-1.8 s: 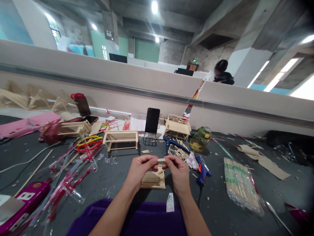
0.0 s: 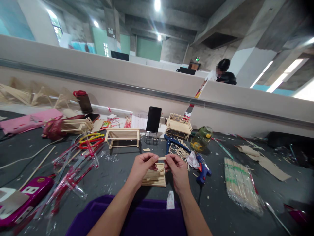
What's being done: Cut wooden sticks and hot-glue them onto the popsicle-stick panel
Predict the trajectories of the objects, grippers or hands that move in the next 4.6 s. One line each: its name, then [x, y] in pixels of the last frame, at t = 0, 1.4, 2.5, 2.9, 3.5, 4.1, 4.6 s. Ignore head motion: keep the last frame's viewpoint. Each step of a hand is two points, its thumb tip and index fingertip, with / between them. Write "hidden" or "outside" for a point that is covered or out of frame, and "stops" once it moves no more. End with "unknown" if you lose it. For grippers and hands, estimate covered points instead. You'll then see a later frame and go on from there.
right hand: [167, 157]/[166, 158] [167, 159]/[166, 159] [177, 157]/[174, 162] [168, 159]/[166, 156] stops

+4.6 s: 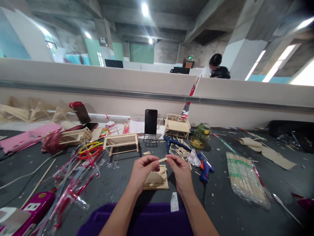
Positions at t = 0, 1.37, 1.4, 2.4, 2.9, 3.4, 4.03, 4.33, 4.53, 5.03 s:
left hand: [160, 162]/[159, 160] [137, 153]/[137, 151] [137, 153]/[137, 151] [116, 150]/[113, 143] [132, 156]/[134, 145] [137, 157]/[139, 149] [130, 152]/[130, 148] [134, 155]/[135, 149] [133, 155]/[136, 146] [148, 157]/[151, 157]
right hand: [168, 159]/[166, 157] [168, 163]/[165, 163] [167, 163]/[165, 163] [147, 154]/[146, 155] [144, 155]/[145, 155] [145, 156]/[146, 155] [149, 154]/[150, 153] [143, 153]/[144, 150] [143, 153]/[144, 153] [153, 161]/[153, 164]

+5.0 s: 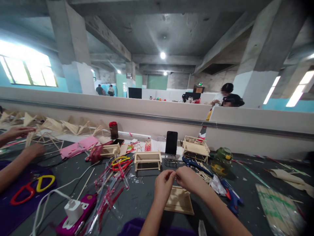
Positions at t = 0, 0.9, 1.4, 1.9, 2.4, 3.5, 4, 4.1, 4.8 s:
blue hot glue gun: [233, 197] [233, 197] [233, 197] [233, 197] [233, 197] [233, 197] [233, 197] [232, 195] [243, 194]
pair of short wooden sticks: hidden hidden [179, 179] [179, 177] [178, 185] [163, 170] [164, 172] stops
left hand: [176, 173]/[177, 174] [180, 178]/[179, 177] [180, 176]/[179, 176] [179, 175]/[178, 174] [181, 184]/[180, 185] [167, 173]/[165, 173] [168, 175]/[166, 173] stops
right hand: [178, 178]/[178, 182] [181, 180]/[175, 164] [182, 175]/[179, 175] [185, 178]/[182, 180] [182, 182]/[178, 182] [175, 191]/[174, 191] [224, 188]/[228, 197] [235, 195]/[241, 201] [240, 192]/[242, 196]

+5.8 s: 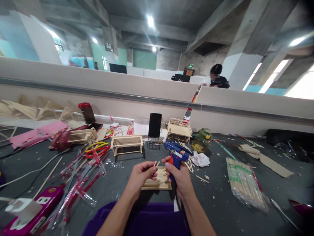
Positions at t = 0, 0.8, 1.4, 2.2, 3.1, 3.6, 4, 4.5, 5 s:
blue hot glue gun: [178, 157] [174, 161] [173, 162] [176, 159] [161, 164] [162, 165] [162, 165] [163, 164] [165, 163]
pair of short wooden sticks: [156, 164] [159, 167] [160, 170] [161, 167] [146, 155] stops
left hand: [158, 168]/[158, 165] [160, 169]/[158, 171] [162, 172]/[161, 173] [160, 168]/[160, 171] [145, 159]/[145, 159] stops
right hand: [167, 163]/[167, 160] [161, 166]/[165, 163] [162, 166]/[165, 163] [166, 162]/[168, 161] [157, 171]/[157, 170] [157, 172]/[156, 171] [157, 172]/[157, 170] [157, 173]/[157, 172] [159, 170]/[160, 170]

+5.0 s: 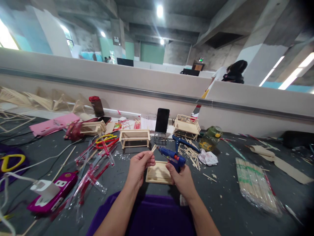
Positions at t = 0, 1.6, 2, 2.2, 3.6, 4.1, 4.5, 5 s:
blue hot glue gun: [174, 158] hidden [217, 175] stops
pair of short wooden sticks: [154, 149] [161, 154] [162, 156] [164, 157] [167, 161] [166, 161] [166, 159] [144, 144]
left hand: [153, 152]/[153, 153] [159, 156]/[160, 159] [161, 158]/[161, 161] [163, 159]/[162, 162] [167, 164]/[165, 167] [167, 163]/[166, 166] [166, 162]/[166, 165] [145, 149]/[144, 149]

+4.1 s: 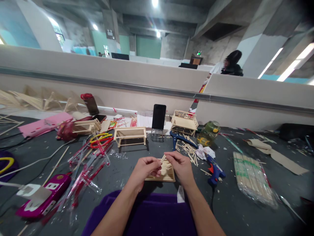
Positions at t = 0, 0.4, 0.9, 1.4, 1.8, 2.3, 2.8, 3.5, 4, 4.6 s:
pair of short wooden sticks: [162, 159] [163, 157] [139, 142] [141, 144] [144, 146] [158, 156] [161, 157] stops
left hand: [163, 161]/[162, 164] [162, 160]/[162, 163] [140, 147]/[139, 147] [140, 149]/[141, 149] [144, 150]/[144, 151] [157, 158]/[157, 162] [160, 160]/[160, 163] [160, 160]/[161, 162] stops
right hand: [168, 156]/[164, 155] [168, 156]/[164, 154] [157, 162]/[155, 163] [152, 169]/[150, 170] [157, 164]/[156, 165] [170, 151]/[169, 151] [168, 152]/[167, 153] [166, 153]/[164, 153] stops

